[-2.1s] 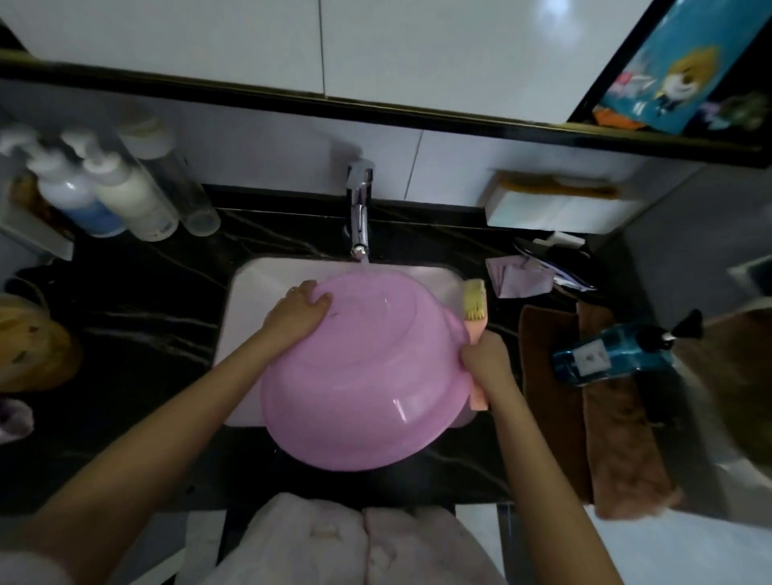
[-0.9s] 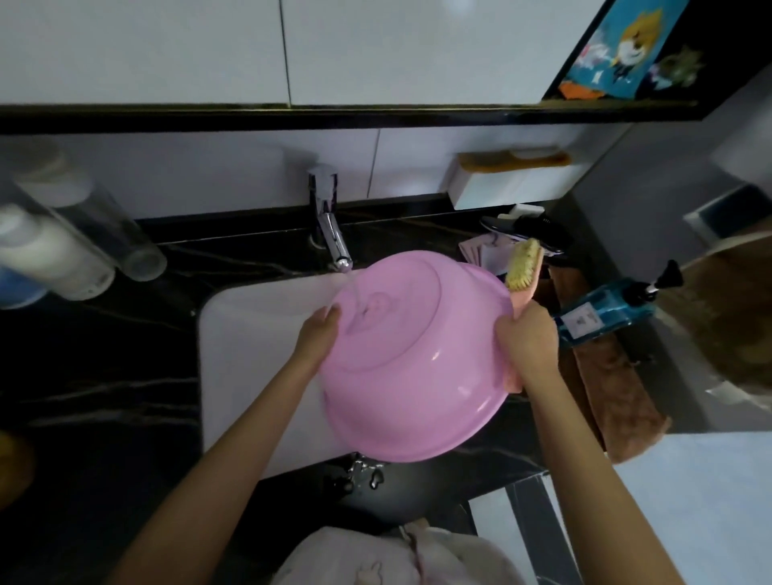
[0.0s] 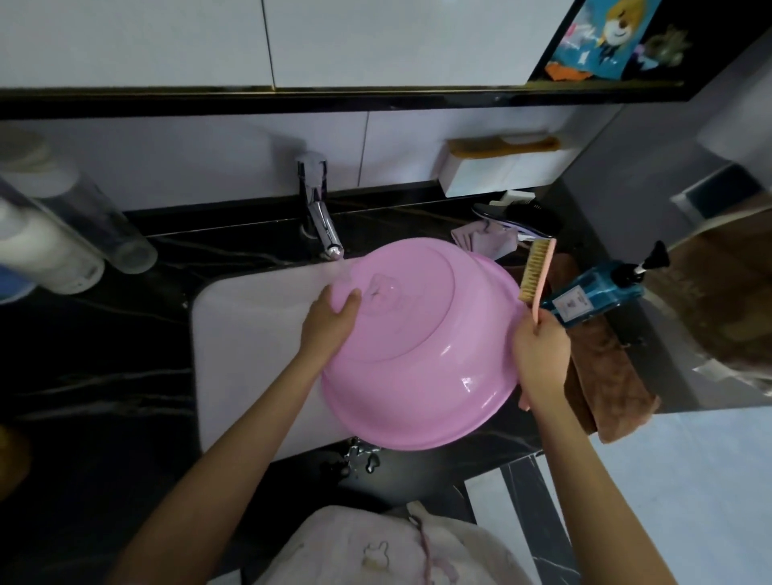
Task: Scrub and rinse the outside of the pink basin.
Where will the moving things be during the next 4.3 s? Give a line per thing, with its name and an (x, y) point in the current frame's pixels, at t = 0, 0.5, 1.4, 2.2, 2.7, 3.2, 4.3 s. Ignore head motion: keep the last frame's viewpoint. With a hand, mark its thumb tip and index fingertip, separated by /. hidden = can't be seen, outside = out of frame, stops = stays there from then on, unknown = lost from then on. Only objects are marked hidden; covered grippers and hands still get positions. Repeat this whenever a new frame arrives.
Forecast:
pink plastic basin: (421, 343) (439, 337) (445, 330) (432, 338) (431, 338) (420, 339) (413, 348)
pink scrub brush with yellow bristles: (534, 308) (537, 249) (550, 252) (534, 277) (538, 273) (527, 293) (495, 268)
left hand: (354, 290)/(342, 293) (364, 272)/(370, 263) (338, 326)/(353, 350) (344, 287)/(366, 296) (342, 291)/(359, 299) (318, 321)/(341, 322) (322, 341)/(323, 331)
right hand: (532, 308)/(520, 312) (528, 260)/(535, 271) (553, 268)/(558, 276) (527, 275)/(529, 290) (540, 286)/(546, 293) (524, 305)/(535, 313) (490, 271)/(498, 240)

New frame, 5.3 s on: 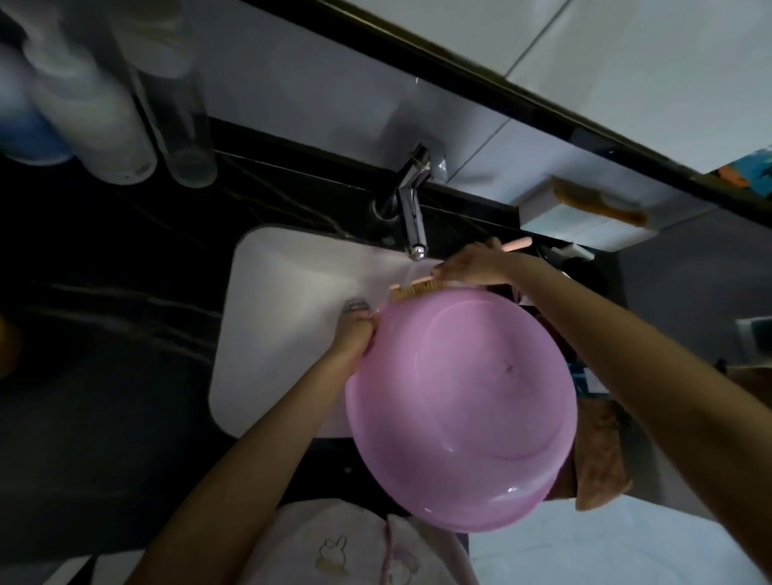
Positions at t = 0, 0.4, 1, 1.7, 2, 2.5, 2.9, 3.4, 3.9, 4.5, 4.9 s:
pink plastic basin: (461, 404) (466, 427) (459, 433) (448, 380) (455, 372) (455, 371) (458, 368) (456, 364) (469, 369) (462, 364) (456, 361)
pink scrub brush with yellow bristles: (446, 274) (422, 297) (409, 304) (546, 325) (580, 390) (570, 398) (563, 402) (570, 393) (596, 389) (595, 376) (577, 378)
left hand: (374, 324)/(378, 312) (384, 323)/(391, 324) (378, 332)/(382, 331) (377, 302)/(380, 306) (383, 310)/(382, 315) (402, 284)/(414, 288) (386, 314)/(395, 314) (364, 333)/(385, 343) (388, 296)/(405, 309) (379, 317)/(397, 316) (371, 306)/(389, 309)
right hand: (434, 272)/(431, 278) (417, 284)/(417, 299) (401, 290)/(405, 299) (539, 322)/(550, 322) (576, 397)/(571, 408) (568, 406)/(557, 415) (563, 411)/(555, 415) (571, 408)/(566, 396) (590, 385)/(588, 389) (593, 382)/(590, 385) (578, 386)/(575, 387)

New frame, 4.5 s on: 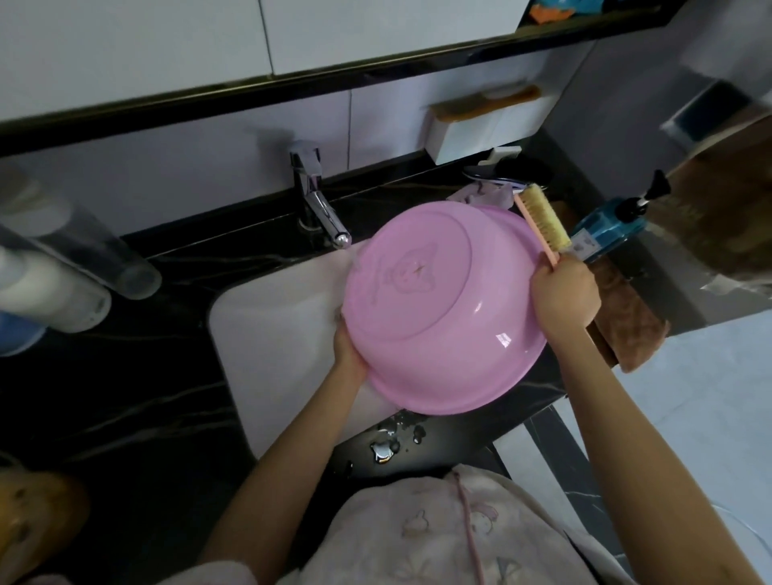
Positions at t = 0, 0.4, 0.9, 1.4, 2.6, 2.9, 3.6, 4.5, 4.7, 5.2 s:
pink plastic basin: (443, 308) (435, 308) (439, 310) (457, 303) (436, 307) (421, 323) (353, 352) (313, 354) (322, 358) (304, 379)
pink scrub brush with yellow bristles: (554, 251) (540, 261) (545, 275) (570, 244) (539, 233) (522, 250) (432, 264) (389, 271) (398, 269) (386, 198)
left hand: (356, 310)/(372, 300) (345, 305)/(361, 298) (346, 311)/(347, 330) (368, 279)/(383, 280) (354, 266)/(365, 276) (327, 308)/(346, 309) (240, 394)/(252, 392) (201, 410)/(224, 411) (213, 415)/(237, 414) (163, 422)/(164, 429)
right hand: (552, 257)/(556, 261) (543, 268)/(545, 270) (552, 281)/(551, 282) (561, 241)/(557, 248) (537, 238)/(537, 243) (510, 261)/(524, 257) (403, 265)/(409, 287) (379, 275)/(374, 284) (389, 273)/(385, 280) (388, 199)/(357, 165)

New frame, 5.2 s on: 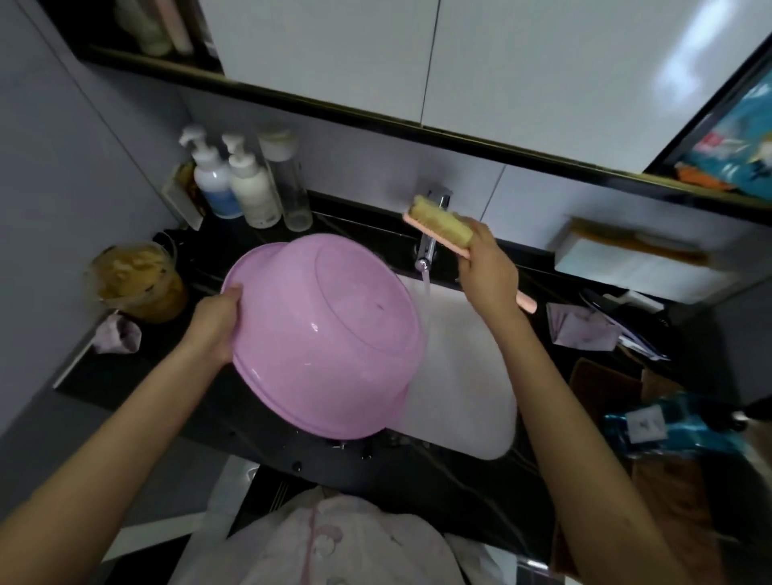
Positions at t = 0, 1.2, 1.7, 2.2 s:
pink plastic basin: (326, 335) (356, 320) (375, 363) (350, 382)
pink scrub brush with yellow bristles: (464, 250) (485, 320) (518, 370) (545, 391)
left hand: (236, 283)/(235, 294) (339, 374)/(308, 350) (345, 448)/(344, 449) (296, 461)/(297, 464)
right hand: (465, 251)/(458, 216) (488, 347)/(494, 314) (519, 377)/(516, 377) (547, 402)/(559, 391)

